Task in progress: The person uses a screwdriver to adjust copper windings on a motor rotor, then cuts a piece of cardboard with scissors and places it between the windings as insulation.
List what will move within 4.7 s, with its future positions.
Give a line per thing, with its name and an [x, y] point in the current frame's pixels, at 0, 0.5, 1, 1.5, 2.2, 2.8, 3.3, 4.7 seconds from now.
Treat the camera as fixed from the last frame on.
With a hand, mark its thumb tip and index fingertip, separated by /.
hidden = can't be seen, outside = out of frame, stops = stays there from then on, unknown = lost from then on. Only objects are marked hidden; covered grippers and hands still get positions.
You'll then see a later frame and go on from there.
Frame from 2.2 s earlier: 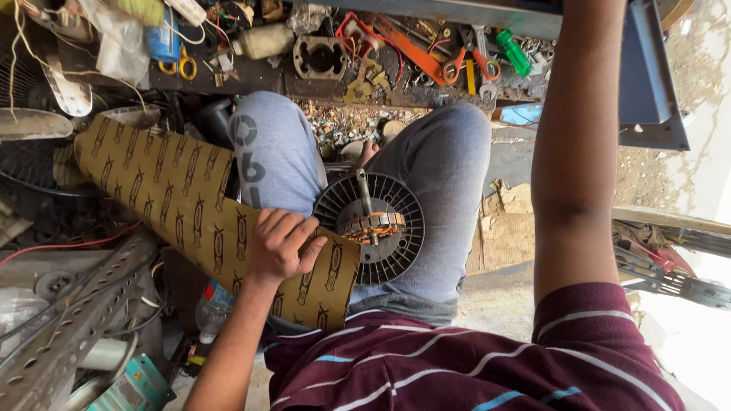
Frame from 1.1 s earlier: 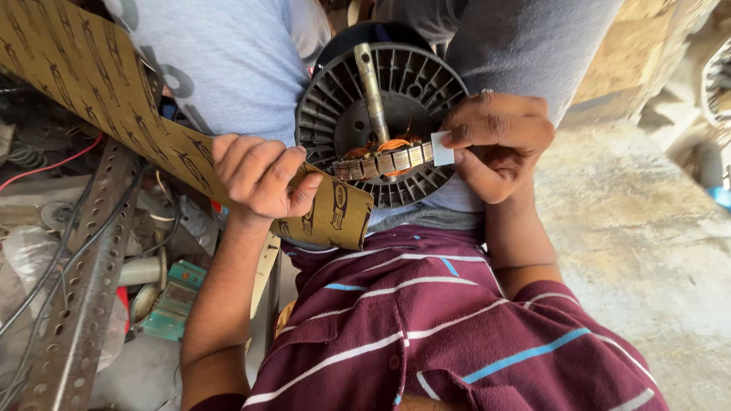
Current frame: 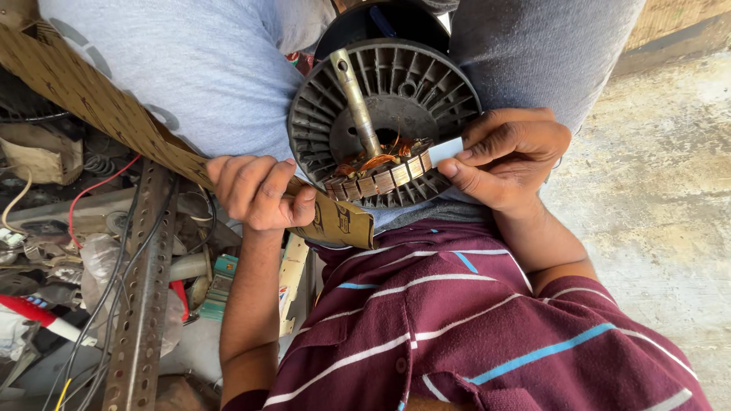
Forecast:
tan printed insulation sheet: [143, 135] [142, 133] [149, 147] [166, 239] [183, 255] stops
small white paper piece: [445, 152] [446, 150] [453, 156] [420, 225] [386, 211] [387, 202] [382, 193] [374, 204]
left hand: [310, 187]/[292, 161] [309, 190]/[291, 163] [308, 192]/[291, 163] [350, 209]/[344, 211] [379, 225]/[377, 214] [385, 214]/[375, 204] [379, 210]/[379, 199] [368, 202]/[359, 211]
right hand: [448, 161]/[466, 156] [449, 159]/[469, 154] [455, 166]/[478, 158] [432, 229]/[449, 209] [391, 210]/[391, 200] [390, 199]/[394, 193] [393, 190]/[401, 184] [384, 191]/[383, 197]

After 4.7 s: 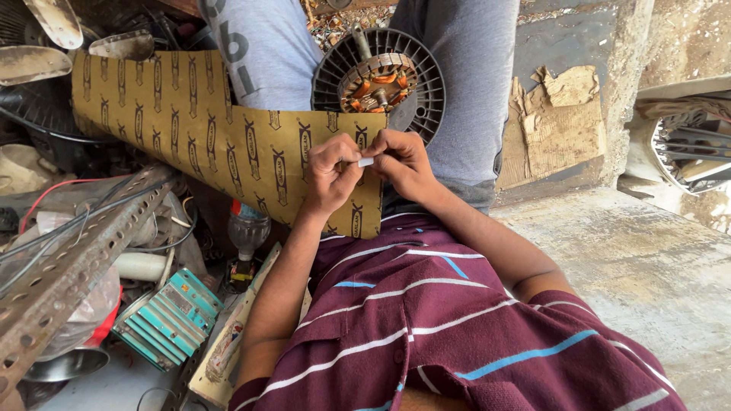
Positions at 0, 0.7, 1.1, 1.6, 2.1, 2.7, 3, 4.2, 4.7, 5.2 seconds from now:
small white paper piece: [365, 162] [365, 152] [370, 154] [368, 150] [369, 151] [369, 155] [383, 145] [459, 89] [439, 90] [438, 91]
motor rotor with copper windings and shaft: [377, 85] [377, 85] [377, 85] [377, 85] [377, 85] [377, 85] [377, 85] [405, 78] [396, 83] [400, 85]
left hand: [362, 156]/[354, 162] [360, 153]/[353, 159] [366, 157]/[356, 166] [364, 152]/[358, 150] [365, 152]/[357, 153] [359, 157]/[356, 160] [365, 155]/[363, 153] [370, 144]/[354, 105] [355, 145]/[340, 105] [354, 144]/[343, 109]
right hand: [373, 156]/[373, 160] [374, 148]/[374, 150] [375, 147]/[378, 149] [376, 148]/[374, 152] [377, 152]/[372, 152] [374, 157]/[368, 160] [378, 152]/[378, 151] [465, 84]/[467, 82] [448, 85]/[448, 80] [446, 86]/[448, 79]

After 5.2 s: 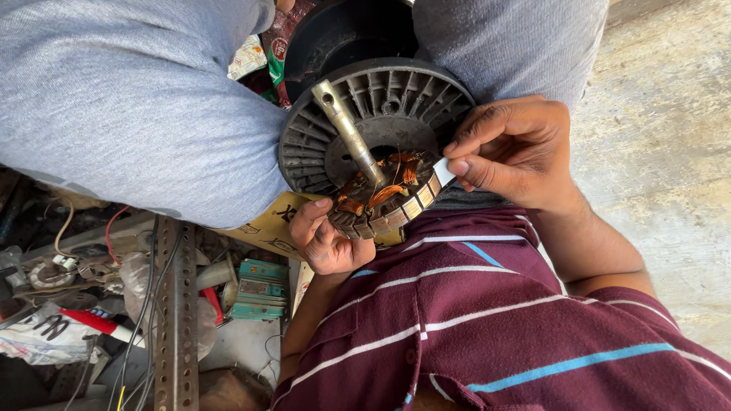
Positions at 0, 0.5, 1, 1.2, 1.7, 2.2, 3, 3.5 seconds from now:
tan printed insulation sheet: [268, 226] [268, 226] [268, 226] [268, 226] [198, 217] [221, 224] [241, 220] [236, 225]
small white paper piece: [444, 171] [446, 175] [455, 174] [453, 183] [457, 183] [389, 237] [367, 270] [369, 235]
motor rotor with copper windings and shaft: [385, 195] [387, 199] [383, 204] [371, 197] [359, 171] stops
left hand: [357, 216]/[324, 227] [360, 218]/[326, 228] [355, 219]/[315, 224] [360, 216]/[310, 223] [343, 216]/[308, 208] [355, 247]/[340, 241] [361, 251]/[352, 241] [355, 259]/[341, 245]
right hand: [456, 161]/[458, 149] [456, 162]/[457, 152] [465, 163]/[464, 150] [465, 174]/[467, 167] [464, 178]/[471, 169] [397, 230]/[413, 212] [362, 262]/[353, 240] [380, 208]/[384, 208]

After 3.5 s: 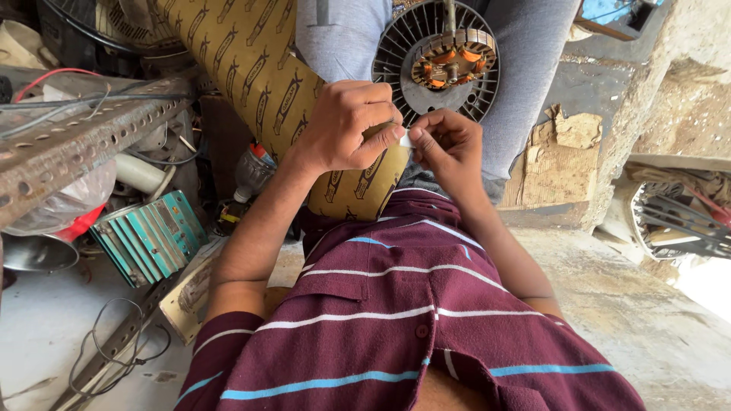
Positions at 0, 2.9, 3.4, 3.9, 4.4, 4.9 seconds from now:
tan printed insulation sheet: [280, 91] [320, 87] [374, 74] [394, 68] [348, 60] [359, 58]
small white paper piece: [405, 138] [435, 118] [485, 69] [548, 71] [432, 108] [326, 141]
right hand: [414, 129]/[415, 132] [437, 122]/[433, 122] [493, 78]/[489, 75] [558, 75]/[547, 74] [420, 167]/[415, 163] [328, 149]/[325, 131]

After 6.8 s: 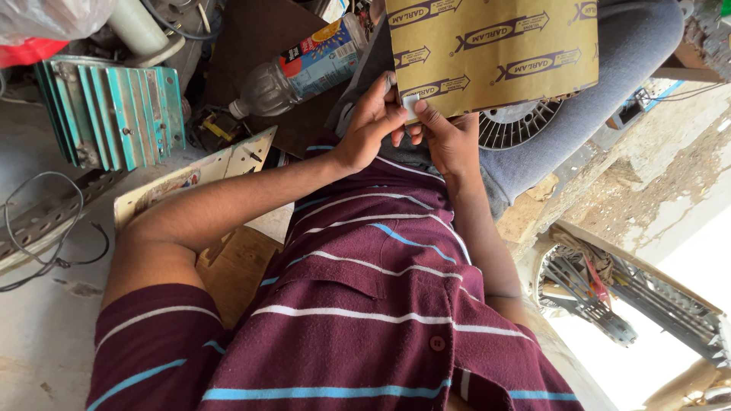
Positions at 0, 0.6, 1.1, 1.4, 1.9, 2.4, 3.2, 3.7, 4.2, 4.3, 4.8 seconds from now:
tan printed insulation sheet: [491, 48] [494, 56] [494, 59] [496, 61] [495, 63] [499, 66] outside [506, 27] [504, 36] [508, 46] [493, 51]
orange-handled scissors: hidden hidden hidden hidden hidden hidden hidden hidden [666, 151] [536, 198] [439, 168]
left hand: [403, 105]/[413, 81] [403, 103]/[418, 78] [405, 104]/[418, 72] [408, 104]/[419, 73] [411, 104]/[420, 110] [419, 108]/[424, 112] [414, 108]/[417, 116] [412, 108]/[421, 103] stops
right hand: [420, 101]/[419, 93] [422, 107]/[427, 97] [422, 108]/[427, 98] [423, 108]/[428, 98] [425, 108]/[428, 99] [429, 106]/[431, 97] outside unknown

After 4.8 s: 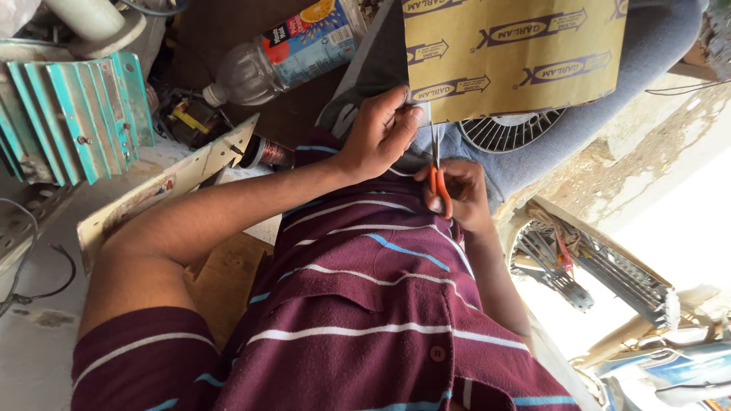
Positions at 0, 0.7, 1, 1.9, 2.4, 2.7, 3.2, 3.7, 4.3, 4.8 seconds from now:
tan printed insulation sheet: [512, 55] [503, 60] [503, 62] [506, 55] [511, 53] [515, 46] [513, 36] [511, 45] [508, 41] [507, 40]
small white paper piece: [423, 113] [418, 113] [418, 112] [417, 113] [424, 100] [423, 90] [421, 85] [422, 87] stops
orange-handled scissors: [437, 171] [431, 161] [431, 159] [430, 150] [432, 148] [433, 146] [433, 146] [437, 144] [436, 141] [435, 133]
left hand: [419, 111]/[424, 113] [415, 112]/[424, 107] [416, 111]/[424, 109] [414, 112]/[424, 109] [416, 98]/[419, 105] [421, 89]/[410, 104] [419, 86]/[414, 98] [420, 85]/[420, 96] [415, 87]/[417, 97] [417, 88]/[414, 104]
right hand: [427, 200]/[420, 176] [420, 187]/[416, 167] [419, 186]/[419, 168] [415, 176]/[417, 160] [420, 175]/[419, 159] [419, 177]/[420, 159] [419, 176]/[420, 156] [432, 171]/[421, 156] [422, 168]/[421, 153] [425, 163]/[419, 144]

